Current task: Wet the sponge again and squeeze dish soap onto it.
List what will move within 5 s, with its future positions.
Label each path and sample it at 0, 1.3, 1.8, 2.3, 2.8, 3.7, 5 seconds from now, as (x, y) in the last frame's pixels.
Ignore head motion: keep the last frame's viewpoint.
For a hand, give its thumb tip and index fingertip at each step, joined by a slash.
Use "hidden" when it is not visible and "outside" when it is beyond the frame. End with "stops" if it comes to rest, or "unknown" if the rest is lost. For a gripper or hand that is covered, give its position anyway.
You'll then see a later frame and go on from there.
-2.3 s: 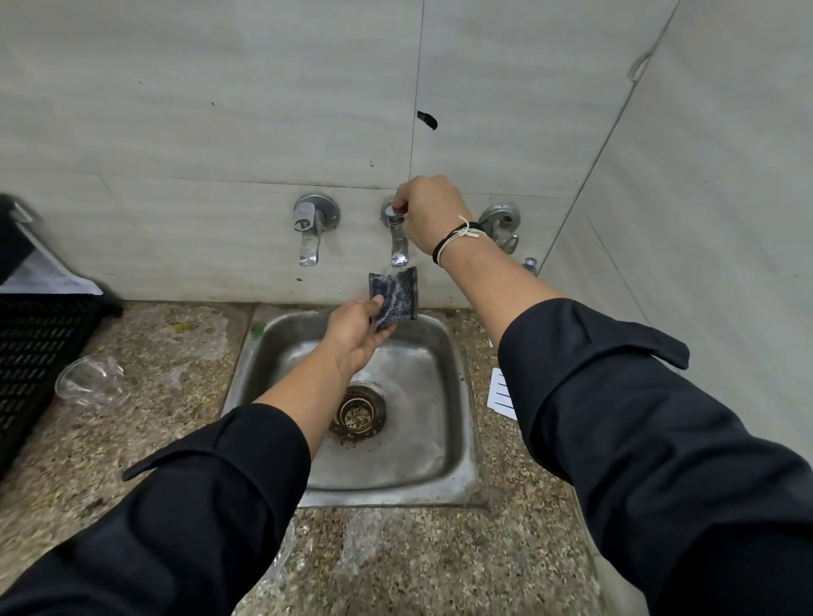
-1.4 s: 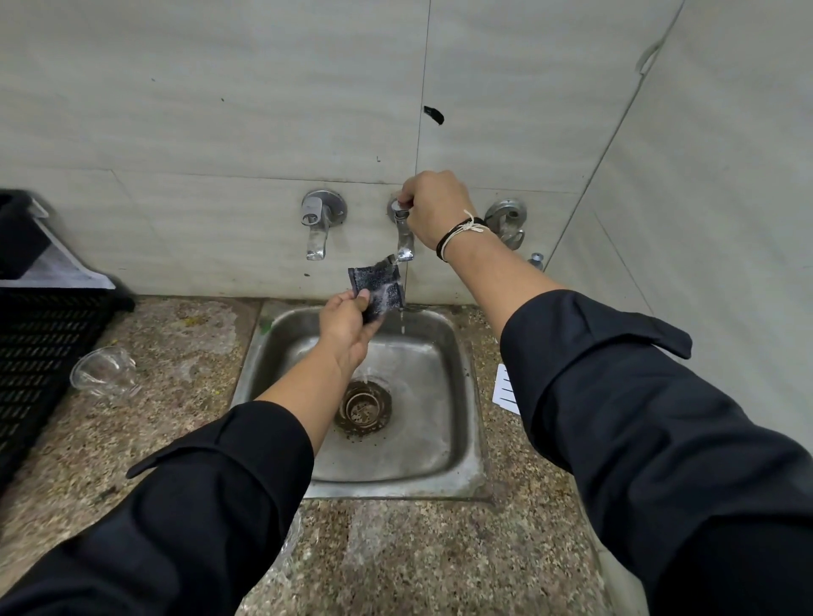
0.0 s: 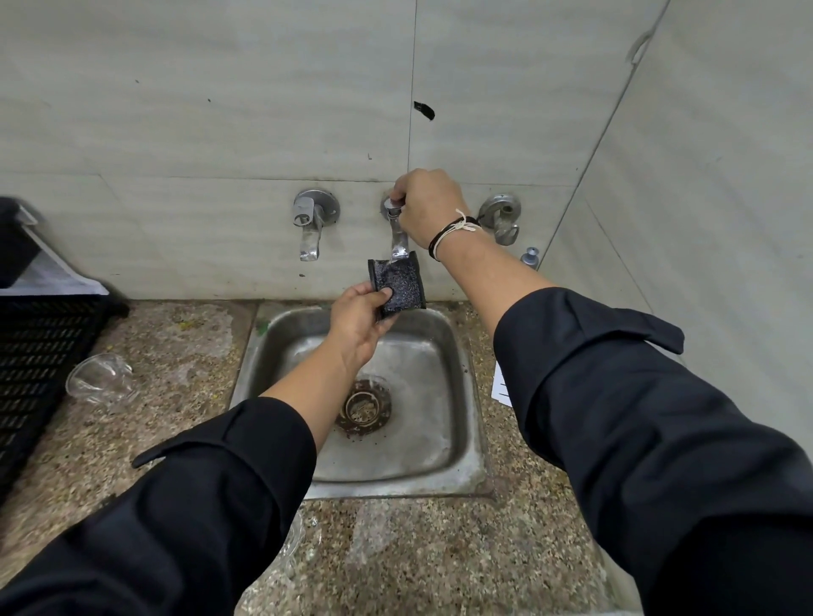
dark scrub sponge: (398, 283) (421, 315) (422, 332) (413, 330) (404, 336) (333, 481) (351, 439)
dish soap bottle: (530, 260) (489, 299) (519, 275) (506, 301) (519, 294) (517, 301) (517, 301)
clear glass cup with handle: (293, 540) (293, 540) (293, 540) (293, 540) (293, 540) (275, 530) (288, 513)
left hand: (390, 297)/(383, 287) (411, 320)/(413, 312) (411, 334)/(415, 327) (399, 335)/(403, 328) (390, 343)/(395, 337) (259, 552)/(239, 560) (327, 546)/(326, 537)
right hand: (411, 210)/(392, 202) (498, 326)/(500, 278) (497, 300)/(477, 276) (490, 310)/(507, 286) (491, 322)/(509, 328) (354, 503)/(354, 489) (374, 462)/(376, 435)

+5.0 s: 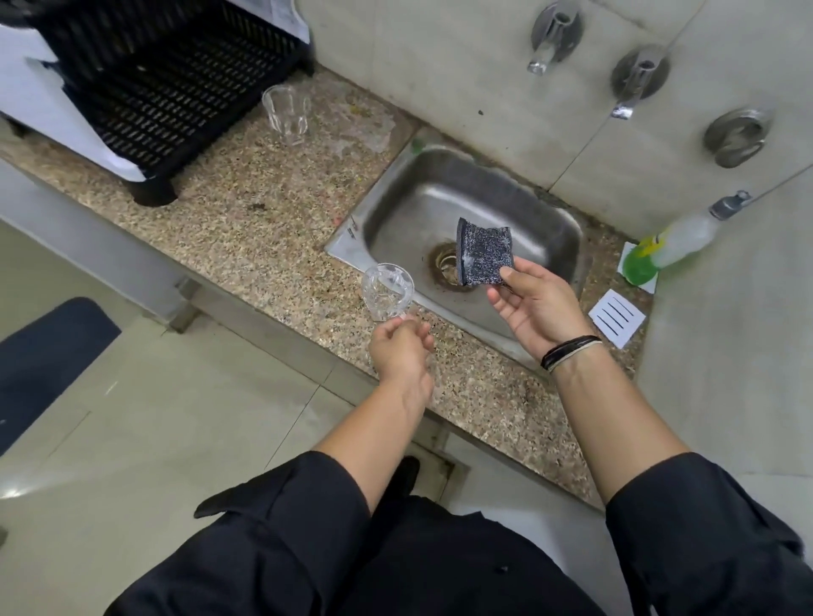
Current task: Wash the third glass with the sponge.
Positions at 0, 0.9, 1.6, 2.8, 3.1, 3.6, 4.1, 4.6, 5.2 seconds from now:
dark scrub sponge: (484, 253) (533, 220) hidden (574, 161) (522, 165) (515, 152) (505, 155) (514, 148) (526, 145)
clear glass cup with handle: (387, 292) (449, 161) (477, 162) (500, 164) (508, 168) (489, 171) (489, 176) (490, 162) (493, 163)
left hand: (413, 327)/(413, 322) (443, 188)/(427, 186) (467, 165)/(452, 189) (495, 151)/(462, 177) (511, 167)/(477, 178) (486, 174)/(490, 156) (502, 175)/(487, 163) (489, 166)/(485, 147) (482, 162)/(487, 154)
right hand: (498, 277)/(500, 265) (539, 232)/(546, 217) (490, 189)/(479, 189) (563, 174)/(574, 165) (524, 183)/(519, 145) (518, 171)/(513, 135) (508, 165)/(503, 139) (501, 167)/(504, 142) (508, 159)/(522, 141)

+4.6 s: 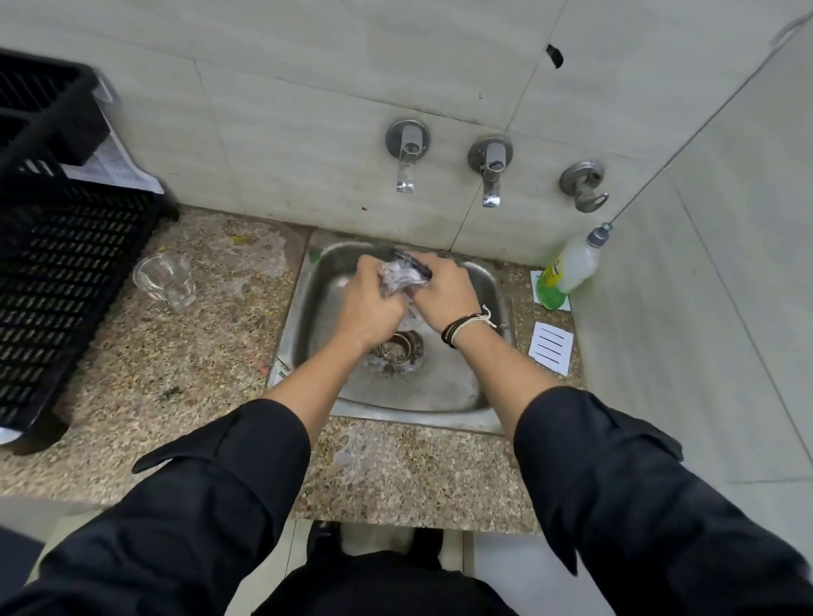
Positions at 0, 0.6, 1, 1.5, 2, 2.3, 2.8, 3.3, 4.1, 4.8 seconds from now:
dark scrub sponge: (414, 265) (425, 264) (439, 254) (425, 254) (431, 257) (445, 243) (441, 293) (443, 277) (446, 251) (443, 272)
clear glass cup with handle: (396, 277) (398, 275) (414, 270) (391, 267) (394, 258) (419, 261) (406, 263) (417, 278) (408, 263) (400, 283)
left hand: (398, 291)/(388, 274) (391, 290)/(391, 275) (418, 282)/(380, 239) (392, 291)/(392, 266) (413, 284)/(420, 273) (424, 262)/(422, 254) (401, 268)/(403, 250) (410, 290)/(410, 269) (400, 270)/(402, 246) (401, 289)/(394, 284)
right hand: (410, 288)/(402, 260) (414, 284)/(419, 259) (435, 277)/(433, 253) (420, 282)/(412, 265) (416, 273)/(417, 266) (446, 265)/(440, 259) (426, 289)/(428, 295) (424, 279)/(428, 299) (432, 261)/(442, 238) (431, 283)/(428, 286)

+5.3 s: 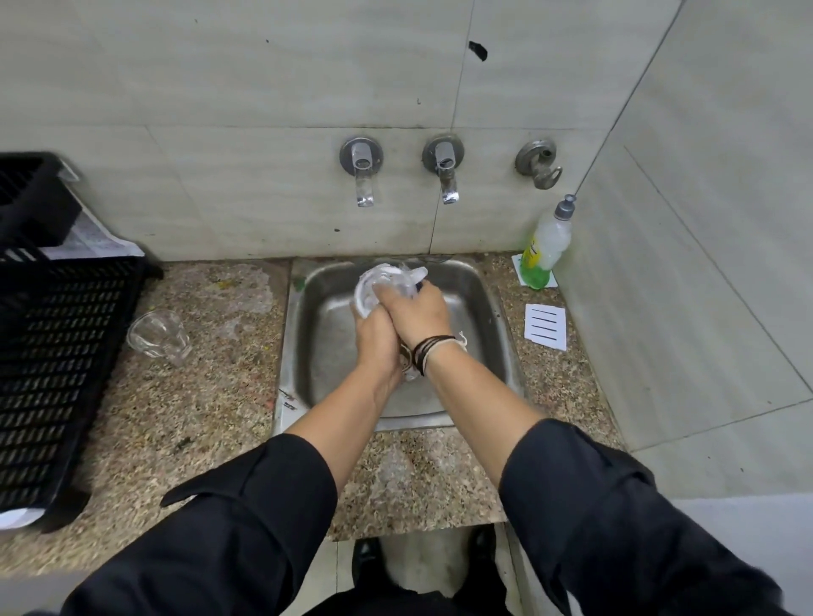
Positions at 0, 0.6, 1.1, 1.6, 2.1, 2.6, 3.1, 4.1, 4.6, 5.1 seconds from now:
dark scrub sponge: (416, 285) (418, 299) (405, 278) (388, 278) (404, 287) (452, 270) (453, 272) (439, 262) (420, 274) (420, 306)
clear glass cup with handle: (385, 287) (386, 288) (377, 285) (358, 270) (349, 273) (390, 261) (424, 295) (409, 288) (410, 283) (401, 307)
left hand: (394, 301)/(395, 295) (380, 293)/(379, 276) (372, 292)/(372, 276) (347, 276)/(354, 258) (361, 274)/(362, 265) (399, 261)/(408, 250) (439, 301)/(414, 295) (392, 250)/(424, 274) (404, 270)/(416, 268) (402, 271)/(401, 285)
right hand: (376, 287)/(388, 289) (406, 297)/(414, 299) (388, 286)/(393, 278) (373, 279)/(378, 280) (415, 308)/(391, 291) (455, 284)/(437, 278) (460, 291)/(428, 265) (437, 285)/(430, 250) (415, 293)/(410, 293) (426, 325)/(414, 314)

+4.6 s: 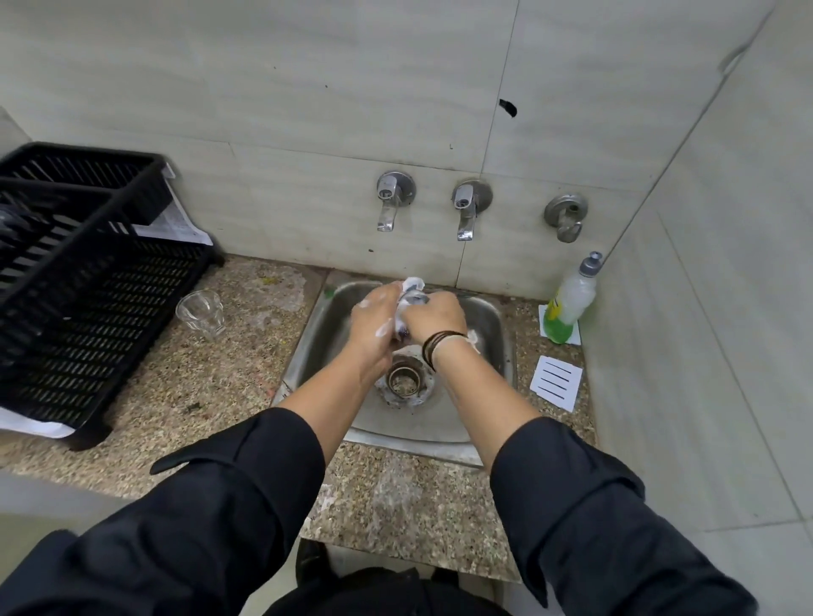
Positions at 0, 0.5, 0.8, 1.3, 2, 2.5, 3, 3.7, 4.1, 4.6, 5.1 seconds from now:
dark scrub sponge: (415, 300) (409, 330) (393, 317) (396, 291) (418, 283) (423, 290) (410, 271) (411, 272) (412, 273) (366, 263) (362, 264)
clear glass cup with handle: (405, 306) (391, 326) (382, 329) (376, 297) (391, 293) (387, 293) (388, 295) (376, 271) (383, 281) (337, 267) (338, 260)
left hand: (402, 293)/(413, 293) (395, 293)/(400, 308) (382, 342)/(384, 308) (382, 311)/(364, 290) (377, 312)/(368, 278) (385, 280)/(372, 289) (387, 281)/(375, 286) (373, 273)/(364, 285) (388, 295)/(373, 261) (355, 278)/(350, 279) (347, 281)/(355, 259)
right hand: (406, 316)/(404, 316) (410, 348)/(403, 336) (407, 341)/(386, 305) (400, 312)/(392, 288) (388, 325)/(406, 259) (413, 256)/(420, 288) (410, 248)/(400, 255) (393, 310)/(399, 268) (406, 297)/(398, 264) (365, 298)/(374, 248) (361, 282)/(356, 280)

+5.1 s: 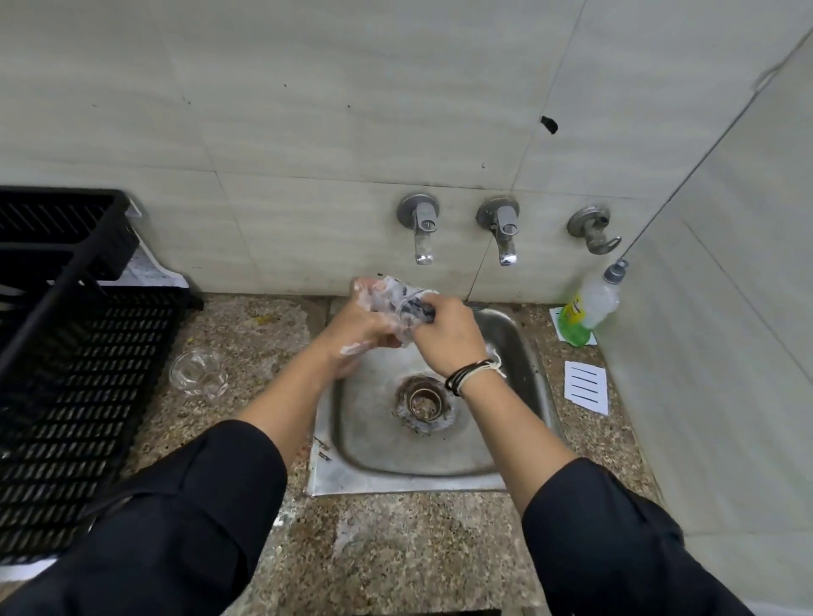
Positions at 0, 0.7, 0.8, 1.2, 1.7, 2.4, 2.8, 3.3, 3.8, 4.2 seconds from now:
dark scrub sponge: (415, 306) (411, 320) (424, 325) (467, 290) (466, 275) (485, 310) (506, 300) (502, 319) (484, 355) (554, 372)
clear glass cup with handle: (386, 304) (394, 316) (403, 317) (404, 305) (430, 300) (469, 326) (478, 313) (480, 322) (436, 331) (466, 345)
left hand: (408, 330)/(398, 299) (394, 293)/(405, 300) (394, 294)/(404, 302) (376, 291)/(395, 299) (461, 325)/(414, 282) (495, 333)/(462, 311) (481, 324)/(468, 294) (479, 337)/(475, 313) (436, 343)/(445, 326) (462, 365)/(472, 343)
right hand: (417, 327)/(412, 325) (431, 348)/(419, 346) (428, 346)/(417, 340) (476, 318)/(462, 275) (460, 291)/(466, 293) (494, 332)/(477, 303) (497, 321)/(498, 293) (495, 338)/(491, 322) (489, 316)/(464, 324) (563, 366)/(550, 353)

